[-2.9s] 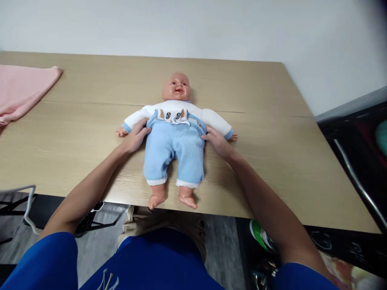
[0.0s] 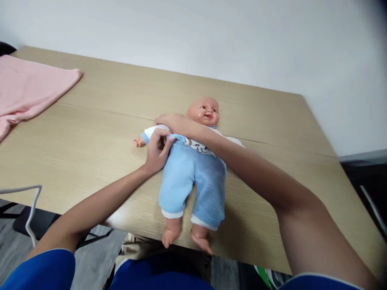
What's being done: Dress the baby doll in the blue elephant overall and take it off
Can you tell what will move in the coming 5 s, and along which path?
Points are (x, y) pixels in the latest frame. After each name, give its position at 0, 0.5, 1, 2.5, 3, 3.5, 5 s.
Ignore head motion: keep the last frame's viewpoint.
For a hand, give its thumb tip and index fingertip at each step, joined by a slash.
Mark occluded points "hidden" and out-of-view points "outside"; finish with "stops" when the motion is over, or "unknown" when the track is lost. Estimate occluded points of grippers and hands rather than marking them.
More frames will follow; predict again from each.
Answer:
left hand: (174, 136)/(171, 138) (167, 152)/(161, 147) (161, 128)/(158, 132) unknown
right hand: (161, 134)/(157, 132) (182, 127)/(173, 119) (177, 144)/(185, 144) (201, 127)/(200, 121) (199, 138)/(206, 134) (204, 136)/(211, 132) (228, 150)/(239, 136)

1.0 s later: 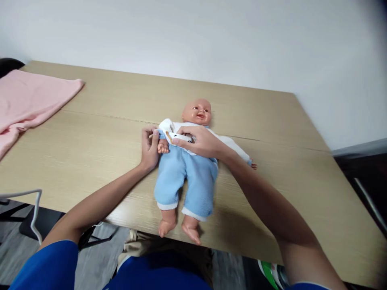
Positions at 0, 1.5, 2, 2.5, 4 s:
right hand: (170, 143)/(179, 144) (193, 127)/(193, 122) (192, 138)/(199, 134) (197, 135)/(204, 132) (220, 148)/(230, 135)

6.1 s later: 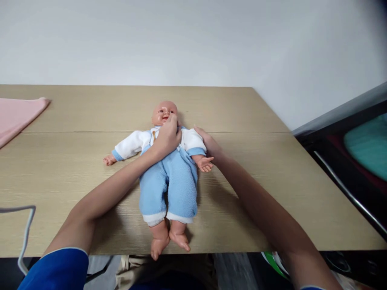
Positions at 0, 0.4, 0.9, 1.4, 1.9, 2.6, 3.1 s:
left hand: (176, 129)/(180, 127) (176, 131)/(181, 128) (196, 144)/(193, 142) (189, 163)/(188, 157) (195, 146)/(190, 146) (151, 130)/(150, 130) (178, 150)/(176, 136)

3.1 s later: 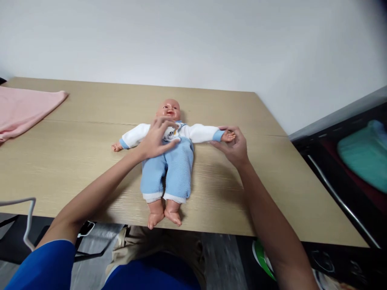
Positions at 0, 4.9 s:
right hand: (208, 143)/(218, 131) (187, 152)/(185, 152)

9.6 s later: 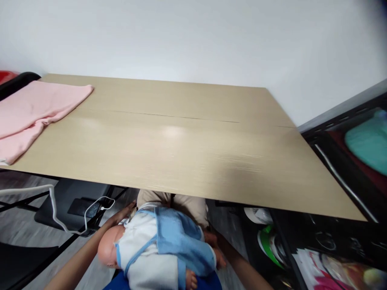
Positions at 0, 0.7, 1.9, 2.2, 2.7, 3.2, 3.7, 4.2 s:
baby doll in white top: (154, 242) (154, 242) (154, 242) (154, 242) (154, 242) (161, 232) (163, 230) (168, 229)
blue elephant overall: (180, 240) (180, 240) (180, 240) (180, 240) (180, 240) (187, 220) (189, 219) (192, 219)

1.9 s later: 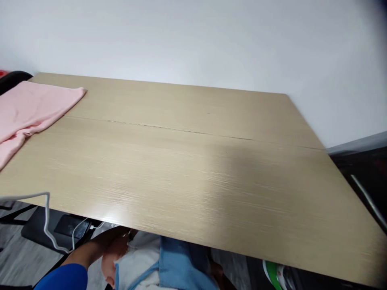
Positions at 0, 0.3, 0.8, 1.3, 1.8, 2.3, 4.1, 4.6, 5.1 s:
baby doll in white top: (154, 262) (154, 262) (154, 262) (153, 267) (155, 268) (161, 267) (158, 256) (158, 259) (157, 255)
blue elephant overall: (183, 264) (183, 264) (183, 264) (184, 256) (186, 258) (189, 257) (188, 264) (188, 260) (188, 256)

